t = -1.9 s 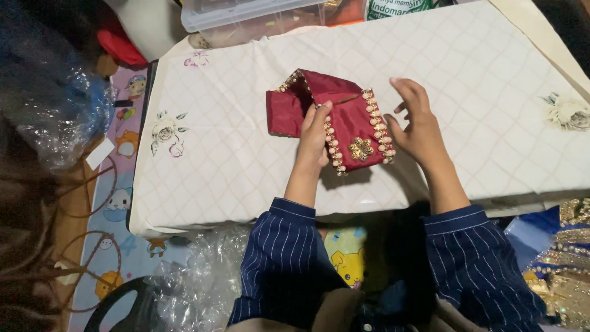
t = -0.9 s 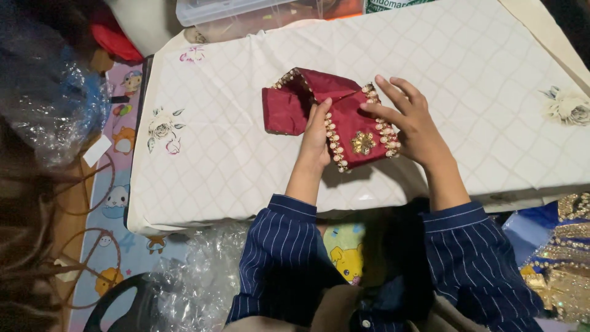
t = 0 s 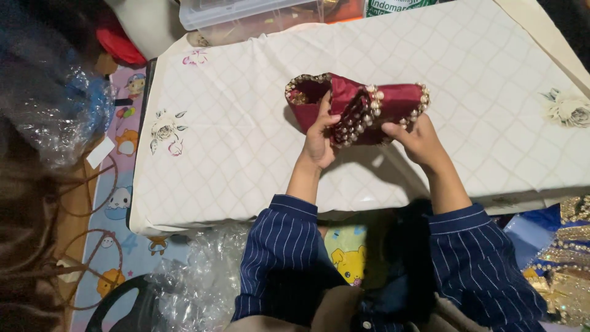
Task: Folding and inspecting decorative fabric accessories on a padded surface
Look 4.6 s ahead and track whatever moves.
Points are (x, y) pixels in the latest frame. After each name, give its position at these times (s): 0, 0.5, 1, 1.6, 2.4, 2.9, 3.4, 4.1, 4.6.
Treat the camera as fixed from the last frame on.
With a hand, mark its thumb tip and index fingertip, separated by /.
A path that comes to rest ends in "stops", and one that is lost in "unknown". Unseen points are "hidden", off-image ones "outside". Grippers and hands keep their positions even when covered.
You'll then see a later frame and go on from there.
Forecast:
maroon fabric belt with pearl trim and gold flowers: (356, 109) (356, 115) (359, 111) (357, 121) (350, 122) (352, 121) (354, 124) stops
left hand: (339, 118)/(338, 87) (367, 141)/(344, 99) (365, 129)/(341, 104) (361, 128)/(319, 87) (340, 109)/(337, 97) (357, 113)/(343, 94) (357, 111)/(346, 91) (350, 111)/(345, 94) (351, 110)/(347, 98)
right hand: (379, 129)/(380, 121) (379, 126)/(373, 123) (396, 96)/(383, 96) (393, 98)/(379, 111) (379, 111)/(380, 86) (375, 108)/(374, 95) (377, 104)/(364, 98) (379, 104)/(371, 104) (375, 106)/(372, 95)

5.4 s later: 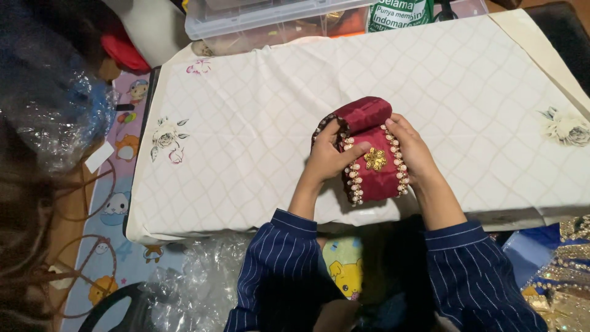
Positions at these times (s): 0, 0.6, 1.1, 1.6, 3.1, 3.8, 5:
maroon fabric belt with pearl trim and gold flowers: (367, 149) (363, 149) (366, 149) (369, 148) (373, 125) (359, 134) (359, 150)
left hand: (370, 153)/(359, 120) (360, 136)/(353, 121) (337, 148)/(351, 131) (335, 161)/(349, 130) (360, 147)/(352, 124) (350, 141)/(330, 103) (353, 153)/(340, 113)
right hand: (390, 123)/(381, 117) (388, 123)/(379, 118) (392, 123)/(383, 119) (392, 124)/(385, 121) (395, 131)/(385, 115) (368, 139)/(370, 126) (363, 143)/(365, 115)

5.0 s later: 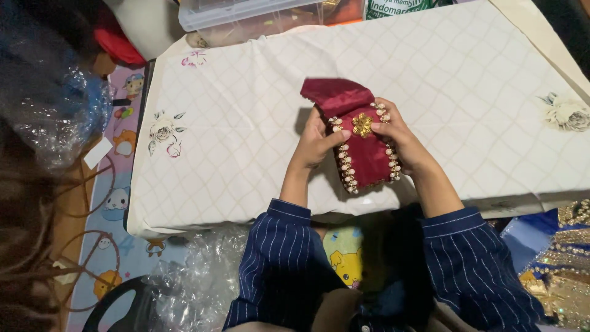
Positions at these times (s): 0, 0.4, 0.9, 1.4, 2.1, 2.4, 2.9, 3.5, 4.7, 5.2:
maroon fabric belt with pearl trim and gold flowers: (360, 136) (360, 132) (369, 144) (374, 141) (364, 114) (368, 112) (364, 114) (362, 118) (362, 120) (386, 111)
left hand: (354, 140)/(339, 99) (354, 142)/(343, 103) (351, 134)/(355, 122) (337, 138)/(361, 128) (358, 141)/(340, 108) (362, 127)/(351, 119) (335, 122)/(323, 87) (334, 124)/(324, 91) (349, 120)/(326, 86) (342, 114)/(320, 101)
right hand: (363, 130)/(365, 100) (377, 129)/(376, 94) (377, 125)/(378, 103) (391, 112)/(389, 102) (397, 103)/(371, 117) (385, 113)/(381, 93) (398, 108)/(398, 77) (395, 110)/(394, 77) (382, 108)/(398, 73) (426, 99)/(434, 90)

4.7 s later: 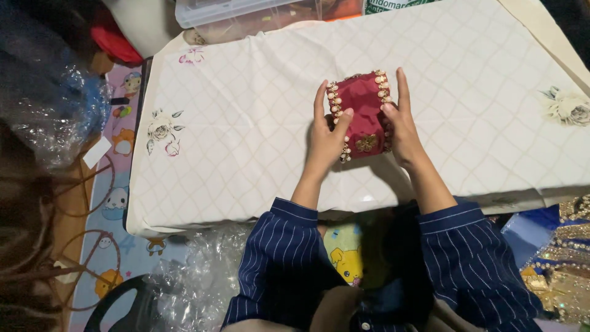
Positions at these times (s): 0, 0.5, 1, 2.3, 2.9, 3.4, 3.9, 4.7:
maroon fabric belt with pearl trim and gold flowers: (360, 114) (385, 106) (376, 107) (356, 105) (353, 104) (365, 114) (370, 108) (364, 113)
left hand: (348, 115)/(324, 81) (341, 109)/(318, 96) (362, 116)/(330, 94) (346, 111)/(340, 103) (342, 107)/(324, 100) (340, 103)/(331, 94) (352, 116)/(336, 93) (353, 145)/(330, 80)
right hand: (381, 102)/(398, 66) (425, 93)/(434, 83) (405, 95)/(421, 89) (374, 112)/(391, 92) (371, 112)/(384, 95) (387, 113)/(395, 91) (393, 101)/(399, 92) (387, 112)/(379, 113)

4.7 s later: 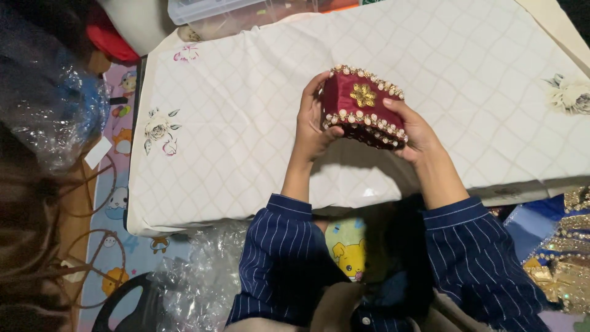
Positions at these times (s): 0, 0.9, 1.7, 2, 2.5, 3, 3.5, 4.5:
maroon fabric belt with pearl trim and gold flowers: (364, 106) (373, 133) (363, 113) (372, 115) (370, 113) (371, 115) (371, 113) (374, 100)
left hand: (352, 140)/(328, 72) (360, 143)/(346, 121) (358, 117)/(338, 96) (362, 120)/(348, 96) (351, 111)/(331, 81) (351, 112)/(336, 79) (354, 104)/(340, 73) (372, 112)/(347, 106)
right hand: (389, 104)/(381, 105) (382, 107)/(382, 90) (400, 79)/(390, 72) (407, 86)/(393, 63) (419, 79)/(389, 62) (408, 82)/(389, 65) (394, 84)/(391, 65) (380, 89)/(377, 106)

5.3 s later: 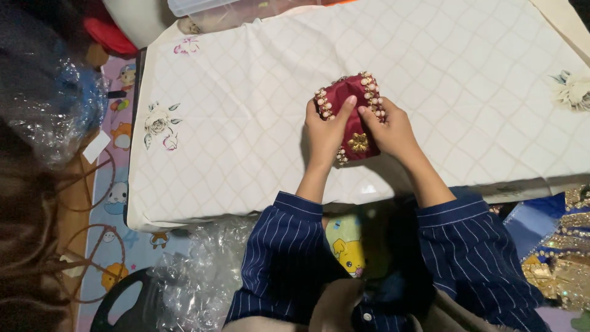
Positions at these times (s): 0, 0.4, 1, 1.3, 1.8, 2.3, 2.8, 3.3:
maroon fabric belt with pearl trim and gold flowers: (351, 117) (352, 115) (368, 101) (365, 102) (370, 97) (358, 95) (309, 121) (268, 119)
left hand: (359, 100)/(329, 97) (357, 91)/(321, 79) (370, 112)/(348, 97) (369, 109)/(349, 99) (360, 99)/(339, 96) (355, 116)/(334, 101) (298, 124)/(285, 123) (257, 118)/(247, 123)
right hand: (358, 112)/(364, 111) (361, 110)/(365, 109) (382, 84)/(378, 104) (375, 86)/(372, 101) (385, 85)/(381, 95) (371, 87)/(371, 98) (313, 121)/(323, 120) (272, 119)/(287, 119)

